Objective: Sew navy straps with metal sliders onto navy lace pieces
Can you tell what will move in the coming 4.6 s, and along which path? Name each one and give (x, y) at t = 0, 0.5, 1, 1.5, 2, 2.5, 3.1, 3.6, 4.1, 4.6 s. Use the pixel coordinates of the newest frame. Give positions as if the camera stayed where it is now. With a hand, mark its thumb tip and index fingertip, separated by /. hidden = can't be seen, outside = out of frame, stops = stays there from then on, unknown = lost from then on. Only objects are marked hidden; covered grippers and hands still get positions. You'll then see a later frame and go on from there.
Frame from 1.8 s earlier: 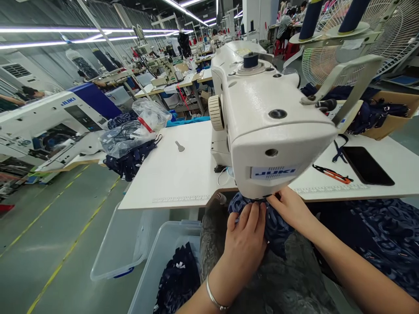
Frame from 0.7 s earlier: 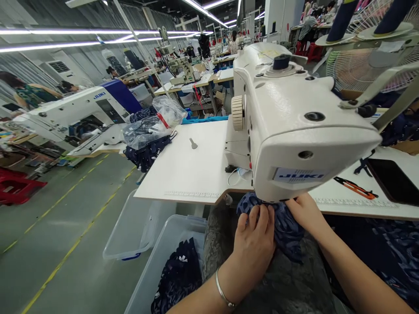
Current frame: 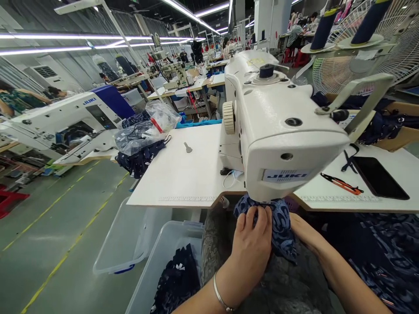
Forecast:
navy lace garment piece: (278, 227) (309, 279) (273, 234) (284, 241) (278, 234) (274, 240) (270, 240) (268, 240) (266, 241) (270, 242)
navy strap with metal slider: (350, 159) (350, 159) (355, 151) (316, 160) (307, 164) (313, 193) (285, 198) stops
left hand: (267, 229)/(269, 208) (288, 243)/(284, 236) (266, 211)/(268, 205) (275, 222)/(275, 213) (275, 225)/(277, 215) (267, 226)/(278, 217) (261, 226)/(274, 221) stops
right hand: (279, 210)/(273, 219) (291, 246)/(280, 244) (343, 161)/(349, 159) (325, 157)/(322, 161) (309, 167)/(311, 167) (313, 199)/(307, 200) (274, 203)/(271, 193) (273, 202)/(269, 192) (272, 203)/(269, 194) (273, 203)/(271, 198)

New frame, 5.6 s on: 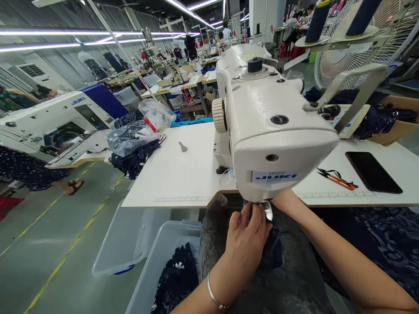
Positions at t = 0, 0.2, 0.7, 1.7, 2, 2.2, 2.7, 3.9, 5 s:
navy strap with metal slider: hidden hidden hidden hidden hidden hidden hidden (274, 217) (268, 200)
right hand: (259, 184)/(254, 182) (261, 184)/(253, 181) (260, 185)/(253, 183) (255, 185)/(250, 185) (256, 184)/(250, 178) (258, 186)/(251, 178) (259, 185)/(254, 185) (273, 223)/(274, 231) (269, 201)/(273, 204)

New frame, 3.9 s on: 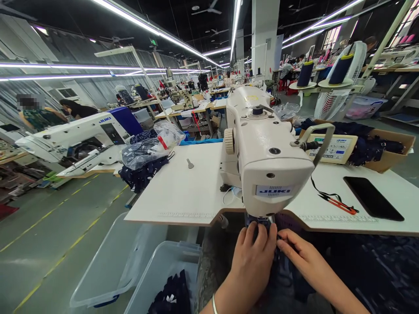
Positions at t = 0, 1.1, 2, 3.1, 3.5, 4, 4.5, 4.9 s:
navy lace garment piece: (282, 272) (278, 258) (279, 256) (293, 245) (276, 242) (253, 234) (249, 230) (258, 227)
navy strap with metal slider: (278, 235) (271, 218) (273, 219) hidden hidden hidden hidden hidden
left hand: (268, 244)/(273, 226) (269, 248)/(270, 229) (271, 242)/(269, 225) (283, 262)/(272, 227) (243, 261)/(257, 236) (219, 246)/(232, 224) (217, 238)/(227, 217) (250, 244)/(262, 232)
right hand: (277, 241)/(278, 250) (273, 219)/(276, 223) (272, 216)/(274, 216) (327, 228)/(318, 223) (308, 231)/(310, 237) (292, 237)/(295, 238) (277, 223)/(284, 228) (270, 220)/(273, 220)

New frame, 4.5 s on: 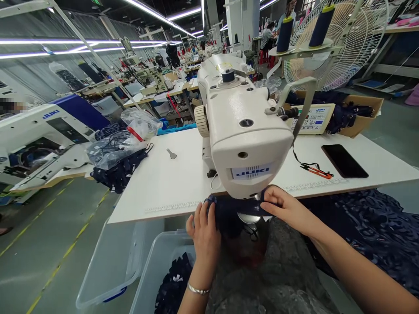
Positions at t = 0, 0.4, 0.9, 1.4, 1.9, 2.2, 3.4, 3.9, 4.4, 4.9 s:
navy lace garment piece: (236, 212) (244, 208) (242, 208) (239, 208) (240, 208) (240, 207) (238, 208) (297, 222) (311, 221) (281, 240)
navy strap with metal slider: hidden hidden hidden hidden hidden hidden (224, 213) (199, 243) (172, 233) (246, 222)
left hand: (206, 224)/(214, 203) (238, 225)/(249, 211) (243, 221)/(252, 208) (244, 221)/(252, 207) (246, 221)/(252, 207) (245, 220)/(252, 207) (228, 215)/(227, 222) (193, 244)/(186, 255) (152, 246)/(150, 252) (235, 224)/(234, 228)
right hand: (261, 201)/(269, 204) (255, 199)/(258, 198) (257, 197)/(255, 200) (256, 195)/(260, 206) (255, 196)/(256, 205) (255, 196)/(255, 206) (256, 199)/(258, 195) unknown

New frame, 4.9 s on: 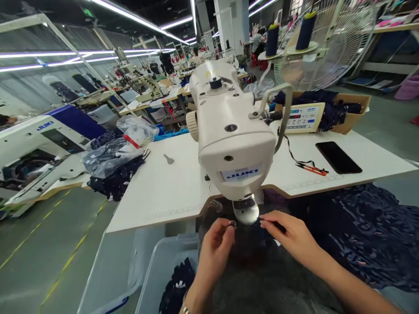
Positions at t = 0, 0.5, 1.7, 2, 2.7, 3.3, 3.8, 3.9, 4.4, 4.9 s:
navy lace garment piece: (278, 240) (257, 247) (260, 249) (262, 248) (255, 248) (253, 246) (234, 241) (232, 242) (237, 241) (257, 228)
navy strap with metal slider: (244, 224) (249, 227) (255, 230) (257, 228) (252, 232) (251, 233) (262, 230) (263, 231) (266, 229) (261, 208)
left hand: (232, 226)/(232, 231) (247, 236)/(249, 231) (249, 242)/(252, 237) (254, 238)/(254, 234) (245, 236)/(247, 230) (254, 242)/(253, 243) (255, 245)/(256, 250) (256, 243)/(256, 249) (258, 245)/(260, 248) (252, 225)/(253, 224)
right hand: (265, 223)/(260, 223) (259, 233)/(249, 229) (262, 232)/(247, 216) (264, 228)/(256, 228) (261, 237)/(259, 243) (257, 235)/(253, 239) (260, 242)/(260, 241) (261, 242)/(261, 241) (261, 242)/(261, 242) (258, 219)/(256, 217)

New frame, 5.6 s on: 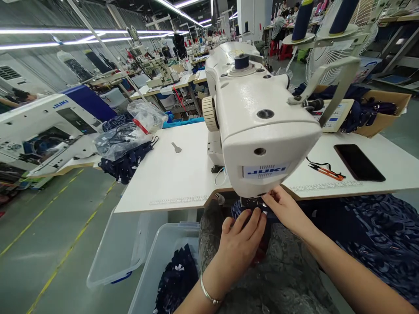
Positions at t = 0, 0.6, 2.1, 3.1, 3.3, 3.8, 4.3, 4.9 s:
navy lace garment piece: (247, 209) (247, 207) (251, 223) (248, 210) (248, 212) (245, 208) (240, 206) hidden
navy strap with metal slider: (262, 204) (259, 200) (295, 225) (262, 203) (260, 203) (258, 198) hidden hidden
left hand: (257, 231)/(265, 217) (261, 222)/(262, 207) (264, 236)/(269, 227) (254, 231)/(264, 217) (256, 229)/(265, 216) (262, 219)/(259, 203) (264, 219)/(259, 201) (260, 216)/(257, 201)
right hand: (262, 193)/(262, 196) (259, 187)/(253, 184) (274, 232)/(275, 235) (259, 204)/(265, 202) (262, 193)/(262, 194) (258, 185)/(254, 184) (257, 184)/(253, 179) (257, 184)/(251, 181)

